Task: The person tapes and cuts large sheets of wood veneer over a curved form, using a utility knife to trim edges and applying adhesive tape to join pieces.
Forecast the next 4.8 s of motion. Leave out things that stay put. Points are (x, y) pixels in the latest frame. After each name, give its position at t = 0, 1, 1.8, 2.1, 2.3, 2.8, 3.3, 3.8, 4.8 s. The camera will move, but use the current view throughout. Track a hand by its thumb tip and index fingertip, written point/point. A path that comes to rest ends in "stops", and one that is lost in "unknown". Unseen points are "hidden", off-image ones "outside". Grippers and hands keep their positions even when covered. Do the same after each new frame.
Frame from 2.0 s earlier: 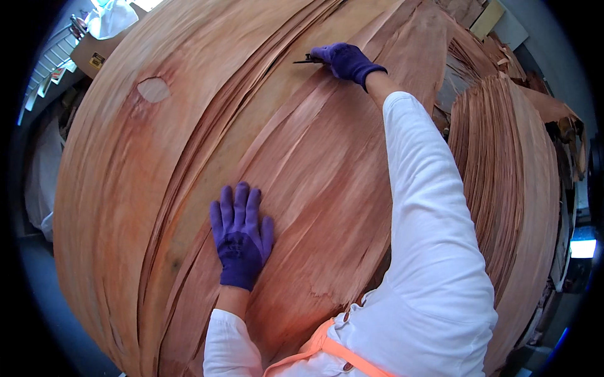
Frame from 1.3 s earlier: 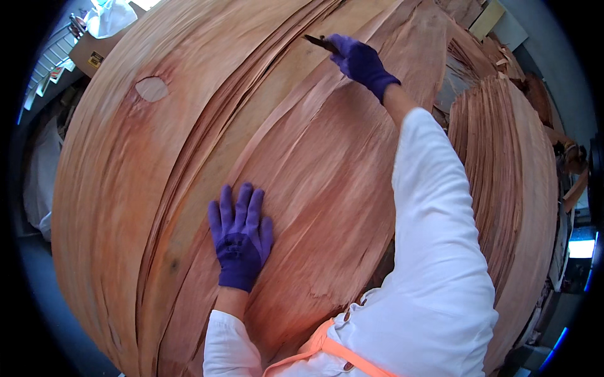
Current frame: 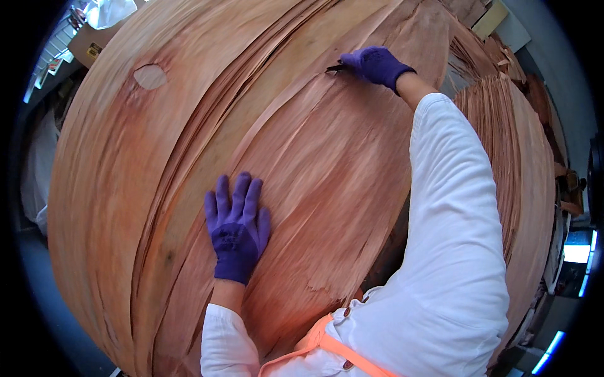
utility knife with wooden handle: (341, 67) (406, 77) (295, 144) (301, 130) (295, 130) (299, 180) stops
left hand: (262, 209)/(255, 181) (261, 208)/(254, 182) (267, 249)/(247, 224) (218, 358)/(196, 356) (215, 352)/(193, 353) (212, 347)/(192, 347) outside unknown
right hand: (350, 64)/(344, 60) (414, 79)/(409, 71) (314, 155)/(299, 136) (316, 139)/(301, 123) (311, 136)/(298, 120) (189, 321)/(173, 316) unknown

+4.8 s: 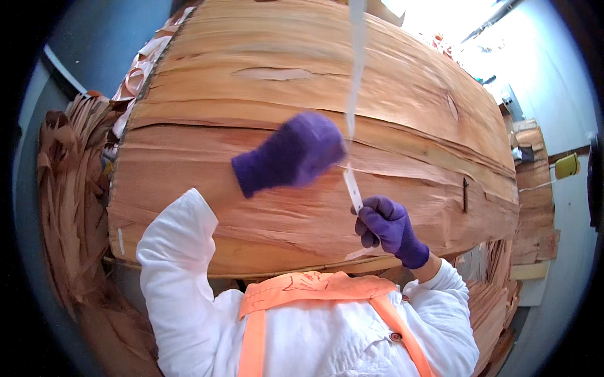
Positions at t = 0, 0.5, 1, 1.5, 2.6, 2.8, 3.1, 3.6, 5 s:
white perforated tape strip: (354, 191) (380, 221) (366, 210) (361, 206) (370, 171) (370, 172) (357, 127) (340, 160) (236, 137)
left hand: (325, 146)/(327, 141) (265, 128)/(266, 119) (289, 139)/(293, 125) (332, 136)/(333, 128) (325, 150)/(334, 131) (323, 152)/(328, 135) (321, 150)/(326, 134) (320, 150)/(337, 140) (219, 140)/(219, 125)
right hand: (363, 212)/(355, 215) (386, 222)/(376, 223) (372, 213)/(361, 210) (368, 208)/(356, 208) (376, 175)/(365, 171) (375, 174)/(364, 170) (360, 131)/(351, 128) (341, 156)/(334, 159) (242, 143)/(239, 146)

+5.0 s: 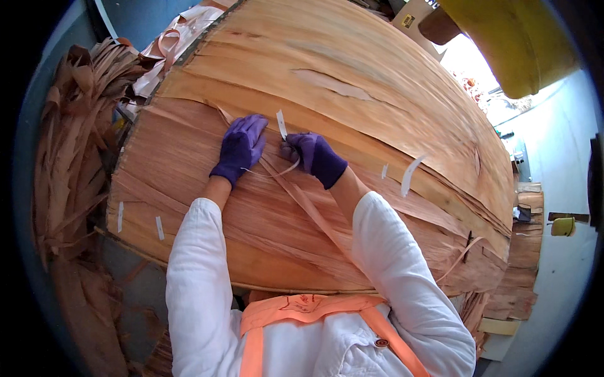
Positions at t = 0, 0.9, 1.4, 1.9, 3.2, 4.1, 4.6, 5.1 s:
white perforated tape strip: (286, 139) (347, 134) (260, 104) (188, 107) (242, 95) (259, 126) (454, 219) (440, 218)
left hand: (263, 136)/(267, 120) (264, 141)/(268, 130) (167, 100)/(168, 89) (168, 107)/(168, 90) (167, 109)/(176, 102) (227, 132)/(235, 117) (215, 124)/(223, 108) (424, 219)/(434, 205)
right hand: (288, 147)/(284, 149) (350, 127)/(344, 123) (269, 106)/(261, 108) (181, 95)/(178, 93) (229, 87)/(234, 95) (274, 130)/(276, 129) (447, 227)/(445, 223) (444, 216)/(440, 213)

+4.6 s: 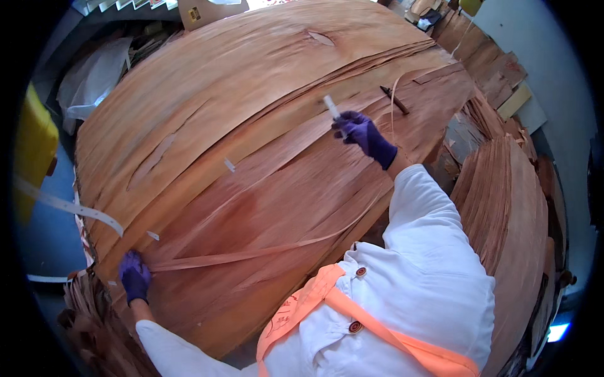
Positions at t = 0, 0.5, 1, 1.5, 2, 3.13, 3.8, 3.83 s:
white perforated tape strip: (333, 109) (334, 117) (328, 113) (329, 120) (333, 109) (331, 113) (356, 90) (355, 91)
left hand: (141, 268)/(135, 254) (313, 142)/(306, 123) (316, 135)/(310, 122) (318, 135)/(318, 113) (311, 136)/(304, 119) (311, 139)/(314, 119) (343, 106)/(341, 101) (343, 106)/(341, 102)
right hand: (335, 123)/(333, 120) (330, 115)/(326, 117) (324, 112)/(322, 119) (321, 125)/(321, 127) (325, 106)/(324, 113) (338, 114)/(336, 114) (358, 94)/(357, 99) (356, 95)/(356, 100)

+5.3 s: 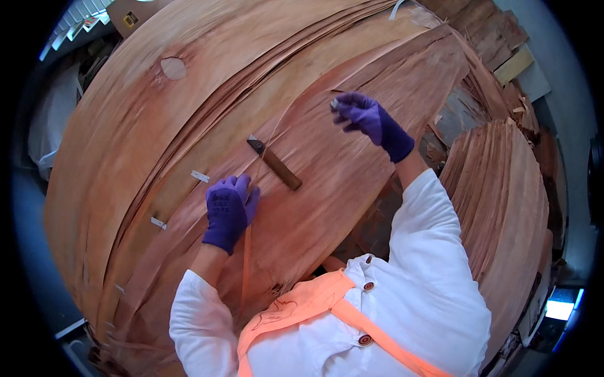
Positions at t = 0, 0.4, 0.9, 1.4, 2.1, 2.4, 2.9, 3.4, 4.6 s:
utility knife with wooden handle: (276, 164) (276, 164) (276, 164) (276, 164) (276, 164) (276, 164) (280, 144) (317, 262) (156, 267)
white perforated tape strip: (334, 105) (310, 108) (289, 103) (282, 107) (281, 110) (281, 110) (281, 110) hidden hidden
long thin veneer strip: (251, 207) (233, 116) (239, 108) (241, 111) (230, 186) (209, 263) (209, 263) (209, 263) (161, 297)
left hand: (253, 183)/(245, 177) (229, 123)/(230, 123) (234, 116)/(235, 116) (234, 122)/(236, 122) (226, 153)/(223, 144) (186, 279)/(176, 267) (190, 294)/(174, 287) (190, 296)/(174, 284) (147, 286)/(146, 285)
right hand: (340, 106)/(333, 102) (315, 112)/(308, 107) (293, 108)/(288, 105) (284, 110)/(280, 91) (304, 122)/(309, 114) (298, 161)/(297, 143) (299, 146)/(301, 132) (321, 226)/(314, 216) (172, 253)/(162, 248)

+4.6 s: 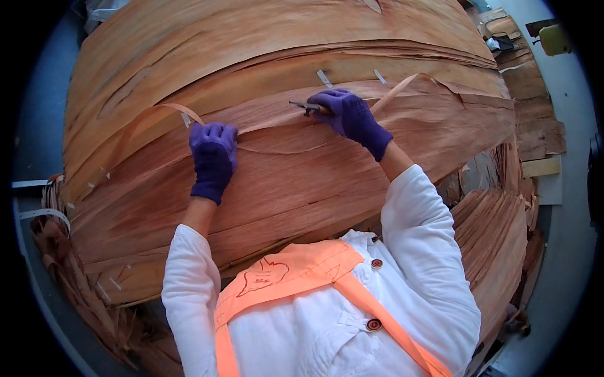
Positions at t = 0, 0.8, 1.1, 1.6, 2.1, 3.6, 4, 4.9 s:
utility knife with wooden handle: (313, 107) (302, 134) (295, 114) (269, 129) (269, 128) (213, 186) (214, 187) (411, 131)
long thin veneer strip: (260, 151) (267, 161) (144, 116) stops
left hand: (232, 136)/(233, 133) (243, 147)/(240, 130) (244, 155)/(240, 133) (175, 175)/(154, 162) (161, 216)/(141, 208) (167, 262)/(163, 249) (143, 233)/(136, 221) (156, 195)/(145, 178)
right hand: (318, 112)/(311, 101) (324, 127)/(311, 121) (305, 120)/(295, 108) (285, 130)/(274, 119) (284, 129)/(272, 118) (236, 176)/(216, 168) (230, 176)/(218, 171) (407, 139)/(408, 127)

